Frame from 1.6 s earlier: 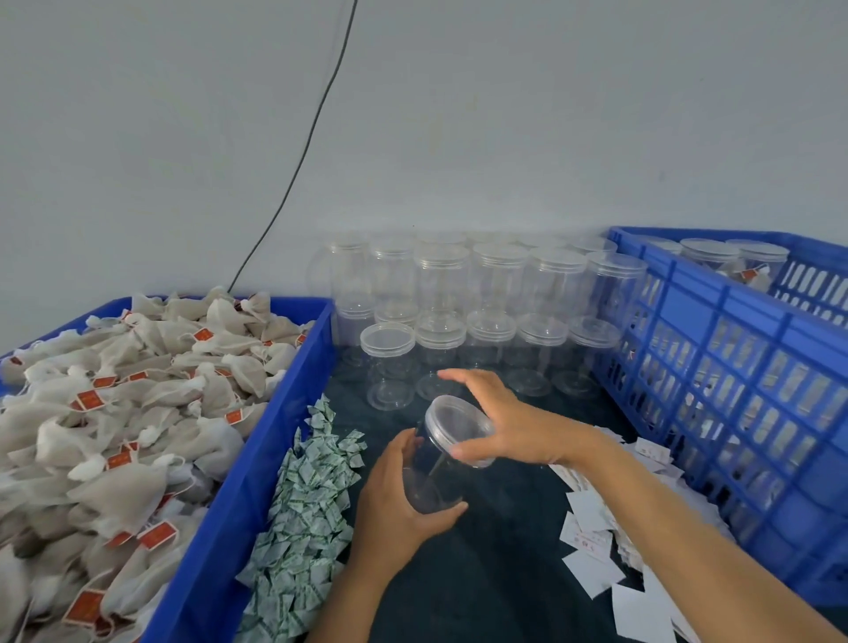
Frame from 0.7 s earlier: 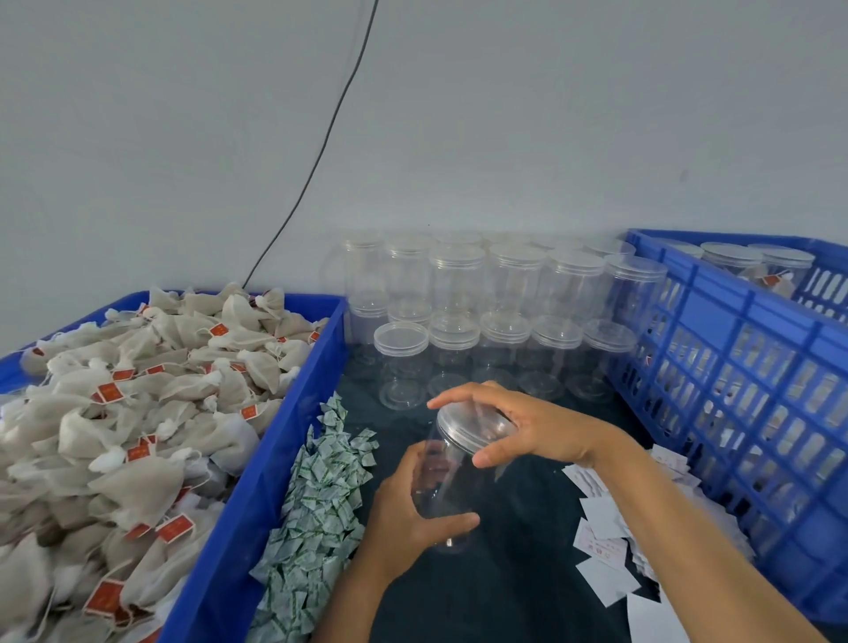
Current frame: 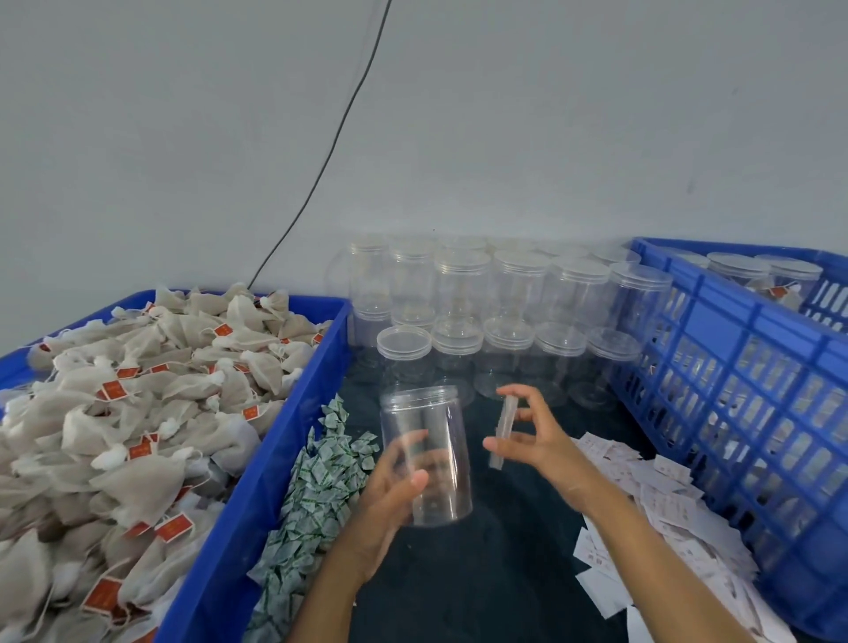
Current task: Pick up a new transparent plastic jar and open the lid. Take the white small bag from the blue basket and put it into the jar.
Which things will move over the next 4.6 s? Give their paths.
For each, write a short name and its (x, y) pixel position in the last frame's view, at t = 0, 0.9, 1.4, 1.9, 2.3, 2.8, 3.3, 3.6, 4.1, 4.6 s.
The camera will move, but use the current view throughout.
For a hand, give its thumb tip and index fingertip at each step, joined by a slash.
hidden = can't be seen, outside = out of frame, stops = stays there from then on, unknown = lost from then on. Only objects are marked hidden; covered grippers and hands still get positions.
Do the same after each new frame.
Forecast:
clear plastic jar: (427, 456) (436, 459) (427, 458) (419, 455) (383, 428) (370, 437) (406, 442) (433, 454) (443, 469) (442, 472)
clear plastic lid: (504, 432) (503, 470) stops
bunch of white tea bags: hidden hidden hidden hidden (218, 313) (354, 331) (397, 347) (420, 369) (439, 425) (448, 453)
left hand: (439, 479)/(432, 442) (389, 453)/(384, 426) (204, 369)/(202, 349) (234, 394)/(236, 362) (234, 315)/(222, 317) (367, 313)/(352, 322) (409, 329)/(397, 333) (432, 350)/(426, 347) (451, 397)/(445, 390) (457, 418)/(453, 395)
right hand: (479, 446)/(494, 393) (455, 486)/(486, 420) (404, 503)/(460, 418) (386, 510)/(441, 412) (340, 486)/(406, 386) (328, 475)/(400, 387) (360, 474)/(432, 394) (389, 492)/(455, 410) (401, 506)/(463, 417) (437, 471)/(458, 402)

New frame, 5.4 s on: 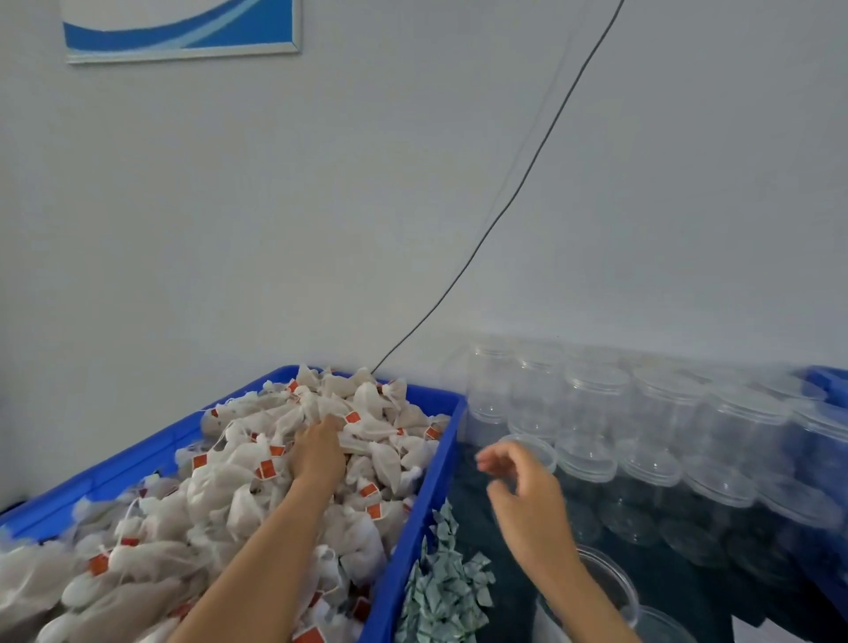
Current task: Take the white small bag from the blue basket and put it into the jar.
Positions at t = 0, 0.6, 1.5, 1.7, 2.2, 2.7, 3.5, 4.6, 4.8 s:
white tea bag: hidden hidden (601, 513) (603, 578) (587, 637) hidden hidden hidden hidden
white tea bag: hidden hidden (412, 406) (500, 452) (585, 585) (576, 617) (576, 607) stops
left hand: (340, 438)/(341, 422) (341, 440)/(341, 434) (411, 381)/(408, 377) (495, 424)/(494, 423) (594, 558)/(591, 549) (584, 578)/(595, 592) (502, 598)/(483, 549) (567, 555)/(572, 546) (574, 579)/(532, 517)
right hand: (492, 486)/(474, 466) (376, 440)/(381, 440) (591, 490)/(583, 488) (597, 553)/(591, 544) (653, 576)/(618, 554) (653, 613)/(620, 568) outside/(638, 608) outside/(642, 622) outside/(726, 625)

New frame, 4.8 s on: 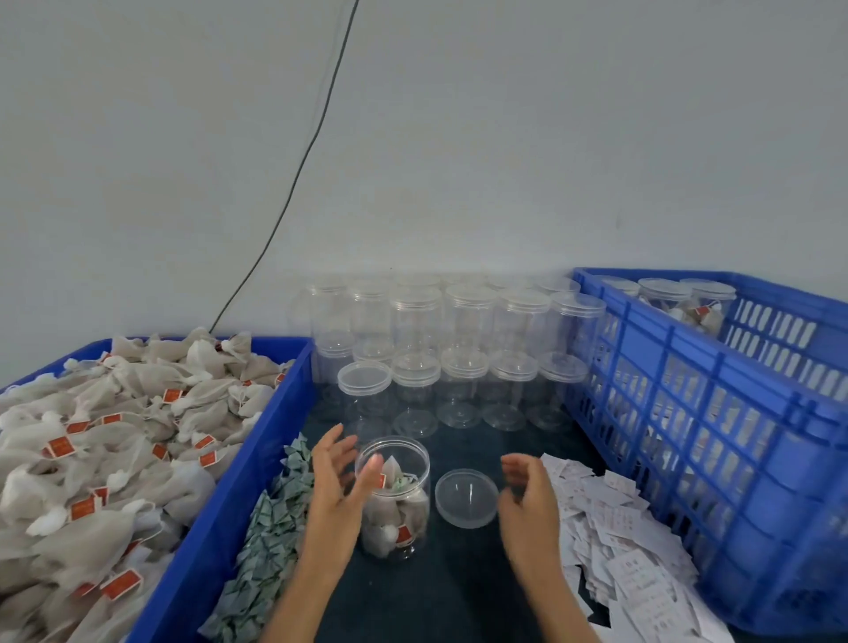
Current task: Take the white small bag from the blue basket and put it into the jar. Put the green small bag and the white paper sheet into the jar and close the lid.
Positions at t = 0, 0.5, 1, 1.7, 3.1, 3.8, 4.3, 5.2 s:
clear plastic lid: (466, 497) (466, 497) (466, 497) (466, 497) (434, 444) (431, 456) (431, 472) (430, 451)
bunch of white tea bags: (391, 528) (393, 515) (394, 516) (392, 522) (392, 515) (376, 506) (386, 519) (395, 513)
left hand: (380, 458)/(350, 422) (427, 538)/(368, 465) (429, 543)/(378, 473) (433, 539)/(382, 472) (431, 542)/(383, 464) (425, 537)/(354, 458) (370, 480)/(402, 491) (369, 483)/(405, 491)
right hand: (505, 495)/(497, 460) (524, 465)/(531, 458) (527, 437)/(526, 446) (400, 475)/(382, 483) (413, 488)/(426, 386) (406, 456)/(402, 422) (418, 466)/(401, 435) (410, 464)/(402, 419)

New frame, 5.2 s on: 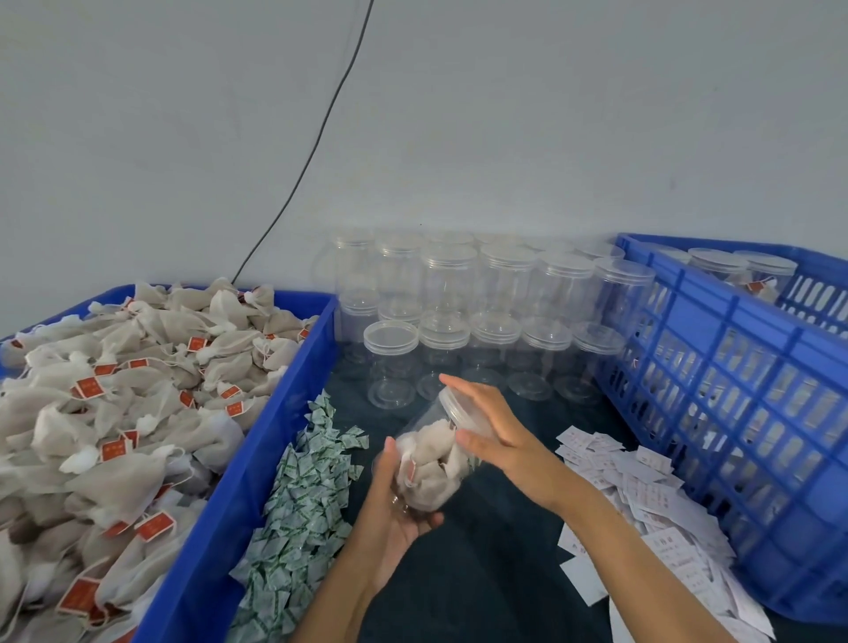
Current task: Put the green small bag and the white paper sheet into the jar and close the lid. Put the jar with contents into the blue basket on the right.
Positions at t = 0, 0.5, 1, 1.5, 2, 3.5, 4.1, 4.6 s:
clear plastic jar: (436, 456) (437, 453) (408, 433) (474, 439) (595, 322) (698, 286) stops
clear plastic lid: (466, 415) (446, 399) (396, 384) (477, 392) (615, 263) (703, 262) stops
bunch of white tea bags: (427, 475) (433, 478) (411, 456) (470, 457) (586, 337) hidden hidden hidden
left hand: (400, 443)/(433, 454) (402, 440)/(455, 451) (386, 439)/(448, 445) (468, 489)/(446, 426) (608, 369)/(556, 301) (699, 267)/(688, 273) (501, 342)/(513, 333) (403, 366)/(351, 333)
right hand: (445, 427)/(436, 381) (420, 407)/(410, 369) (386, 467)/(432, 357) (447, 460)/(492, 371) (586, 281)/(654, 222) (710, 297)/(702, 309) (584, 273)/(575, 252) (443, 360)/(435, 347)

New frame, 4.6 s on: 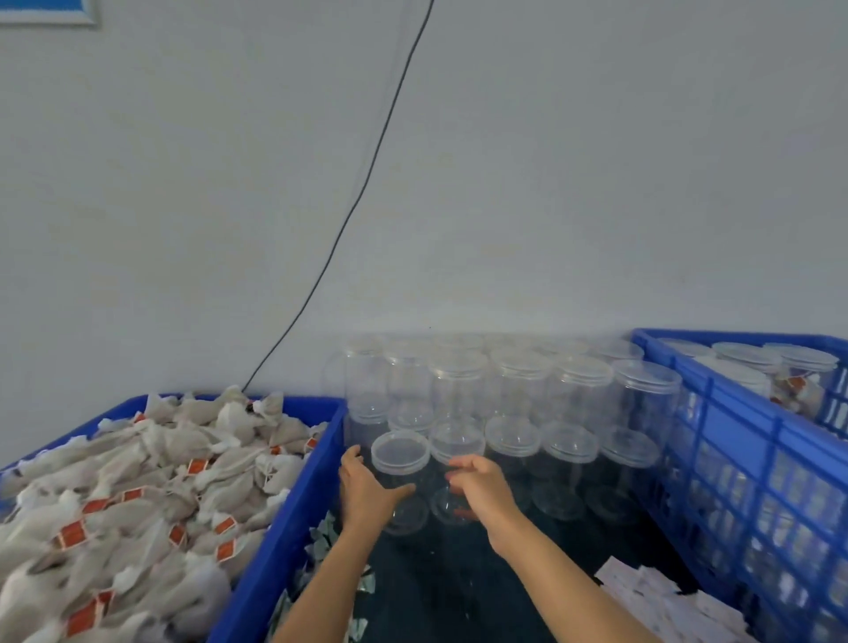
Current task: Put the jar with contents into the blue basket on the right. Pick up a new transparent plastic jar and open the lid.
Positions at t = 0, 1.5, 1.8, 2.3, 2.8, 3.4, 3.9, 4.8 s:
clear plastic jar: (401, 488) outside outside outside (445, 636) outside outside (433, 628)
clear plastic lid: (400, 451) (456, 580) (471, 596) (473, 596) (473, 596) outside (519, 569) (487, 610)
left hand: (413, 487)/(359, 447) outside/(445, 587) outside/(450, 587) outside/(449, 588) outside/(428, 566) outside outside/(458, 635) outside/(408, 580)
right hand: (457, 482)/(447, 465) (425, 590)/(428, 556) (431, 589)/(438, 519) (435, 610)/(453, 523) (433, 591)/(461, 531) outside/(433, 572) (527, 636)/(487, 507) outside/(493, 609)

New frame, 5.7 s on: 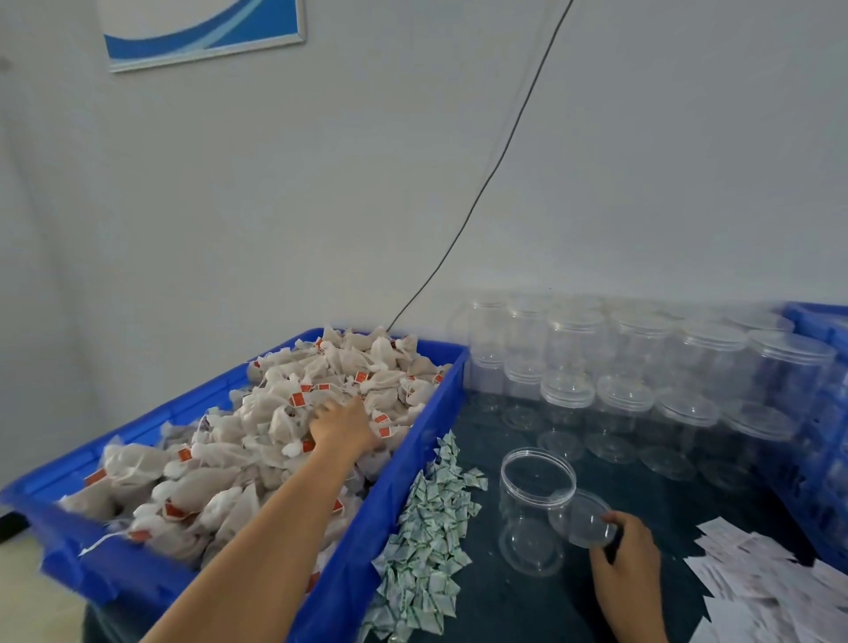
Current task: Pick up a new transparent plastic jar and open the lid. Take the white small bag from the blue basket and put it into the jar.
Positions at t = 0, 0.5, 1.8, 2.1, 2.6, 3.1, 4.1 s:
bunch of white tea bags: hidden hidden (327, 343) (382, 334) (480, 409) (453, 444) (463, 466)
left hand: (384, 443)/(353, 400) (380, 462)/(360, 422) (341, 339)/(326, 355) (371, 311)/(382, 323) (461, 377)/(484, 388) (461, 430)/(464, 441) (456, 444)/(473, 439)
right hand: (597, 555)/(602, 526) (594, 558)/(595, 529) (597, 548)/(596, 523) (596, 548)/(595, 520) (610, 453)/(600, 430) (476, 414)/(465, 412) (541, 437)/(542, 435)

